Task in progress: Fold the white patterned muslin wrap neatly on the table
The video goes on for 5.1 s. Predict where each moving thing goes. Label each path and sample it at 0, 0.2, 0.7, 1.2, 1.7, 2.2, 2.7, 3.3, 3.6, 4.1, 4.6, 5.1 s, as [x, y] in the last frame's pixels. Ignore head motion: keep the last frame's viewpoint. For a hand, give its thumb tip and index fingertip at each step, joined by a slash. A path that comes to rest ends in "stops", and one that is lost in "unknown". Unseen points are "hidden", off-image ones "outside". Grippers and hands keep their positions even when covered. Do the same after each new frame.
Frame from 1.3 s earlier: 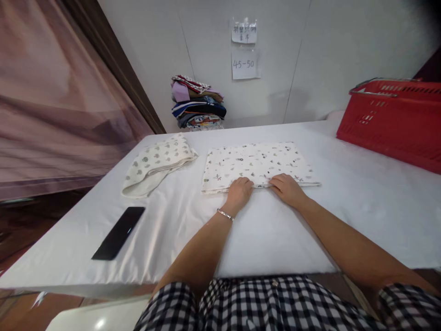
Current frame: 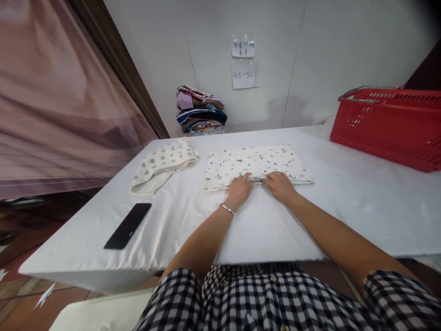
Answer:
left hand: [251, 185]/[251, 184] [250, 184]/[250, 186] [251, 184]/[252, 187] [249, 185]/[252, 185] [248, 184]/[252, 183] [255, 184]/[255, 186] [256, 185]/[255, 189] [255, 186]/[254, 191] [256, 188]/[253, 193] [257, 190]/[254, 194] stops
right hand: [269, 183]/[262, 182] [266, 185]/[263, 183] [267, 183]/[263, 183] [267, 183]/[263, 183] [267, 182]/[263, 182] [267, 183]/[263, 184] [270, 187]/[261, 185] [247, 157]/[244, 153] [243, 160]/[241, 156] [234, 161]/[230, 156] [219, 165]/[216, 158] unknown

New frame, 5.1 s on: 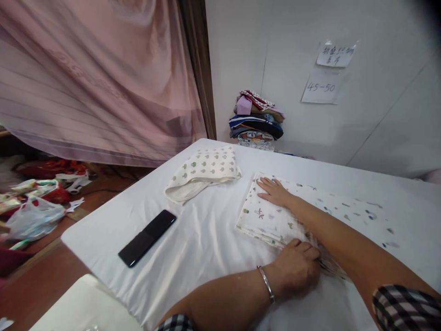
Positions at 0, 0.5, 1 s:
left hand: [318, 272]/[310, 273] [314, 264]/[309, 269] [310, 257]/[310, 266]

